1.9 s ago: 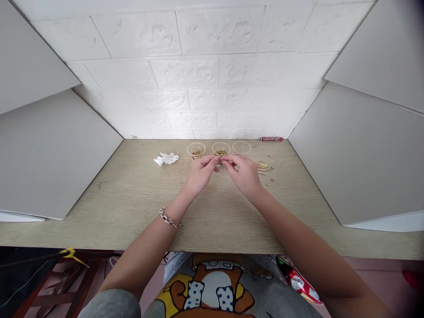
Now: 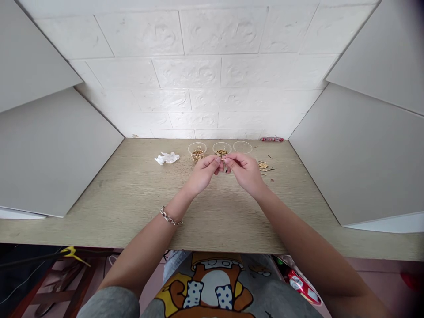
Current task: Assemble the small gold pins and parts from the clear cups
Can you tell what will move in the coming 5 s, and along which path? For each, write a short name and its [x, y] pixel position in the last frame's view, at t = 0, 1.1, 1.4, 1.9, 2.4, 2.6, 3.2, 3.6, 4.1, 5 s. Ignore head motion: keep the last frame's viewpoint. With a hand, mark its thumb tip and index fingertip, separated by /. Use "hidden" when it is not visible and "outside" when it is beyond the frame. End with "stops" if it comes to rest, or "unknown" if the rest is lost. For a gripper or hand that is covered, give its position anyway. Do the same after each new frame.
left hand: [223, 158]/[223, 170] [222, 159]/[223, 168] [221, 158]/[223, 168] [222, 161]/[224, 170] [223, 160]/[222, 170] [223, 162]/[222, 168] [224, 162]/[222, 169] [223, 162]/[221, 171] [223, 161]/[220, 171] [219, 166]/[219, 175]
right hand: [225, 160]/[222, 162] [226, 159]/[223, 164] [234, 153]/[230, 161] [228, 161]/[224, 165] [227, 161]/[223, 166] [227, 162]/[222, 167] [228, 163]/[225, 169] stops

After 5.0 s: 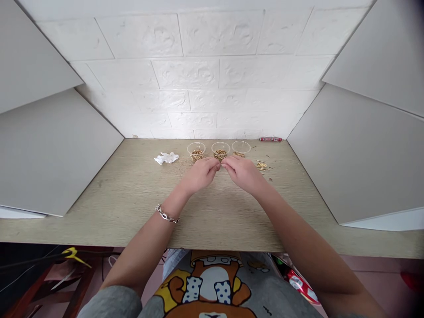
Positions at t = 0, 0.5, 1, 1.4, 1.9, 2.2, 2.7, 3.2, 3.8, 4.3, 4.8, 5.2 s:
left hand: [218, 165]/[218, 174] [220, 162]/[219, 171] [219, 157]/[218, 167] [219, 157]/[219, 163] [220, 158]/[222, 161] [219, 159]/[221, 161] [220, 160]/[222, 163] [219, 160]/[222, 164] stops
right hand: [226, 165]/[222, 170] [225, 166]/[222, 169] [224, 162]/[225, 170] [226, 160]/[223, 160] [226, 159]/[221, 160] [225, 159]/[221, 160] [225, 160]/[222, 162] stops

